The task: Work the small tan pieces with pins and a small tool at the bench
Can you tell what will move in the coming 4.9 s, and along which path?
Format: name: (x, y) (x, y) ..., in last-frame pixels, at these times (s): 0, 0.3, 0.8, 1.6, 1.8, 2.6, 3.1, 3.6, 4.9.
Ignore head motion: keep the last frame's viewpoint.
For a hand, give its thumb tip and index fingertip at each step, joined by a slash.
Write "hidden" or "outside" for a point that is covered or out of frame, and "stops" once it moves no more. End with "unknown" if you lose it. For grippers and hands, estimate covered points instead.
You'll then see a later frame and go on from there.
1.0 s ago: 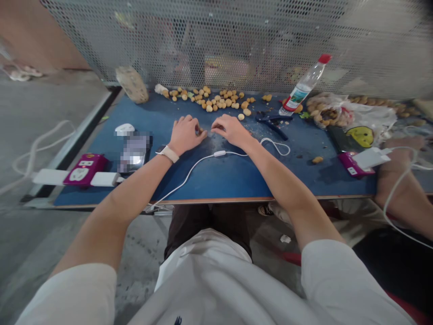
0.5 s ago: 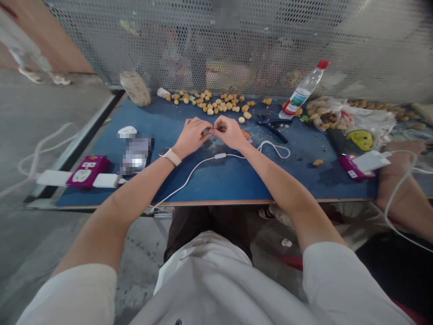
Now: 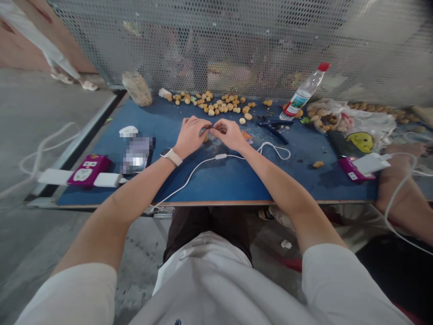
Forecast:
small black corded rotary tool: hidden hidden hidden (246, 150) (243, 146) (227, 132) (226, 134) (225, 134) (224, 136)
left hand: (207, 129)/(210, 129) (205, 129)/(210, 130) (205, 128)/(209, 129) (206, 131)/(209, 131) (206, 130)/(210, 130) (203, 128)/(208, 127) (206, 127)/(210, 127) (206, 129)/(211, 129) (212, 137)/(214, 140)
right hand: (202, 129)/(213, 132) (204, 130)/(209, 133) (204, 129)/(210, 133) (226, 139)/(231, 132) (233, 145)/(240, 141) (219, 132)/(219, 135) (218, 133)/(217, 137) (217, 134)/(217, 138) (215, 142)/(216, 135)

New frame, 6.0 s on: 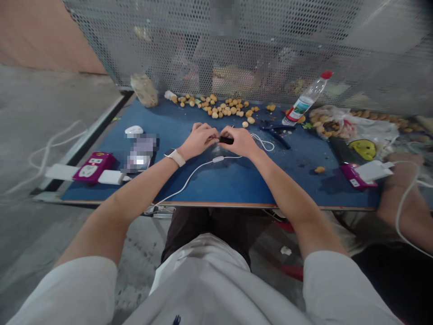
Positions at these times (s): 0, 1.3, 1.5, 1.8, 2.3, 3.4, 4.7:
small black corded rotary tool: (227, 140) (227, 139) (227, 140) (227, 138) (231, 136) (234, 151) (235, 153)
white cable with inline switch: (218, 159) (218, 159) (218, 159) (218, 158) (219, 156) (226, 159) (227, 160)
left hand: (215, 139)/(216, 141) (215, 138)/(217, 140) (216, 139)/(217, 140) (217, 138)/(217, 139) (213, 130)/(211, 133) (212, 142)/(216, 134) (209, 142)/(215, 133)
right hand: (217, 145)/(219, 139) (217, 143)/(217, 142) (217, 144)/(218, 141) (216, 143)/(219, 139) (217, 141)/(224, 138) (226, 163)/(229, 159) (227, 164)/(229, 160)

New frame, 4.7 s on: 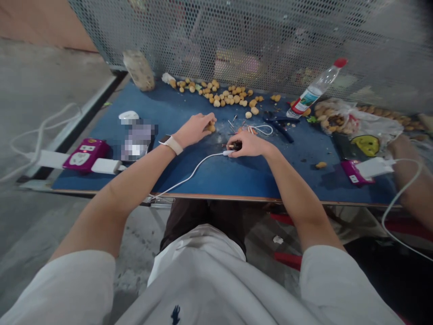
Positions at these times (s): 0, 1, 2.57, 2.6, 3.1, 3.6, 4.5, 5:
small black corded rotary tool: (237, 145) (236, 145) (235, 146) (235, 146) (235, 145) (241, 137) (249, 125) (247, 125)
left hand: (210, 132)/(216, 123) (215, 135)/(218, 131) (214, 134)/(222, 123) (214, 134)/(222, 123) (215, 135)/(222, 123) (225, 139)/(224, 133) (229, 153)/(226, 154) (228, 143)/(226, 142)

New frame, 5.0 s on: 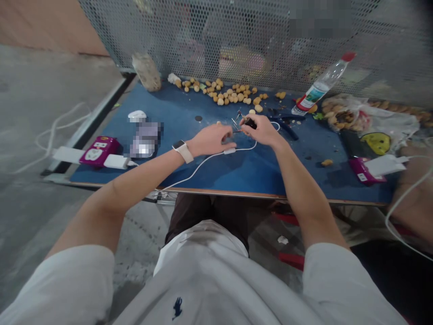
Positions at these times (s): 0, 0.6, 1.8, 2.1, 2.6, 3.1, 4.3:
small black corded rotary tool: (250, 123) (249, 125) (265, 116) (265, 117) (262, 120) (260, 120) (254, 124)
left hand: (231, 140)/(229, 139) (228, 139)/(229, 137) (130, 157)/(132, 156) (128, 157)/(124, 150) unknown
right hand: (236, 127)/(238, 127) (234, 130)/(236, 130) (249, 117)/(252, 117) (247, 119)/(250, 116) (247, 121)/(248, 119) (246, 123)/(247, 121) (244, 131)/(245, 132)

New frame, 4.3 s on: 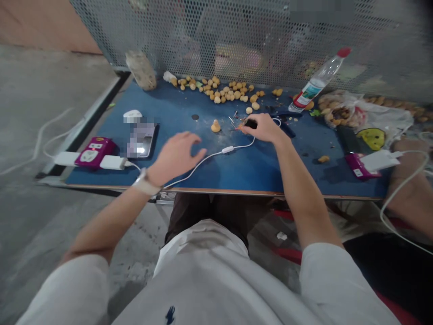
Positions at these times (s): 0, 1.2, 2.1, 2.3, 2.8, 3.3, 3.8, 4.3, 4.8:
small black corded rotary tool: (251, 123) (248, 124) (243, 125) (243, 125) (246, 126) (243, 128) (243, 128) (248, 122) (248, 122)
left hand: (201, 151)/(199, 145) (228, 149)/(225, 149) (229, 150)/(225, 152) (231, 150)/(225, 151) (222, 123)/(224, 125) (221, 124)/(225, 126) (225, 123)/(225, 128) (230, 149)/(224, 147) (227, 149)/(226, 150)
right hand: (241, 129)/(243, 130) (229, 129)/(233, 121) (229, 128)/(230, 125) (230, 128)/(230, 128) (232, 126)/(233, 131) (230, 127)/(230, 132) (230, 127)/(230, 132) (234, 121)/(236, 125) (234, 121)/(237, 125)

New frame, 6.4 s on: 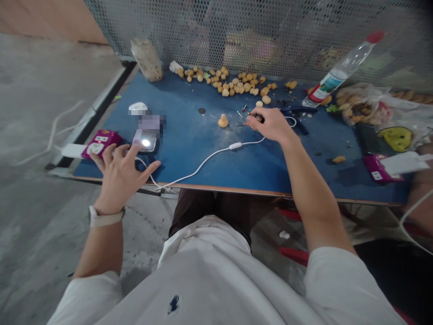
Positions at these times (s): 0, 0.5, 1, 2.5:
small black corded rotary tool: (258, 118) (259, 117) (257, 117) (276, 105)
left hand: (153, 159)/(146, 148) (155, 152)/(137, 135) (161, 126)/(142, 112) (232, 140)/(228, 141)
right hand: (243, 116)/(245, 120) (243, 117)/(246, 120) (243, 116)/(245, 121) (256, 107)/(262, 103)

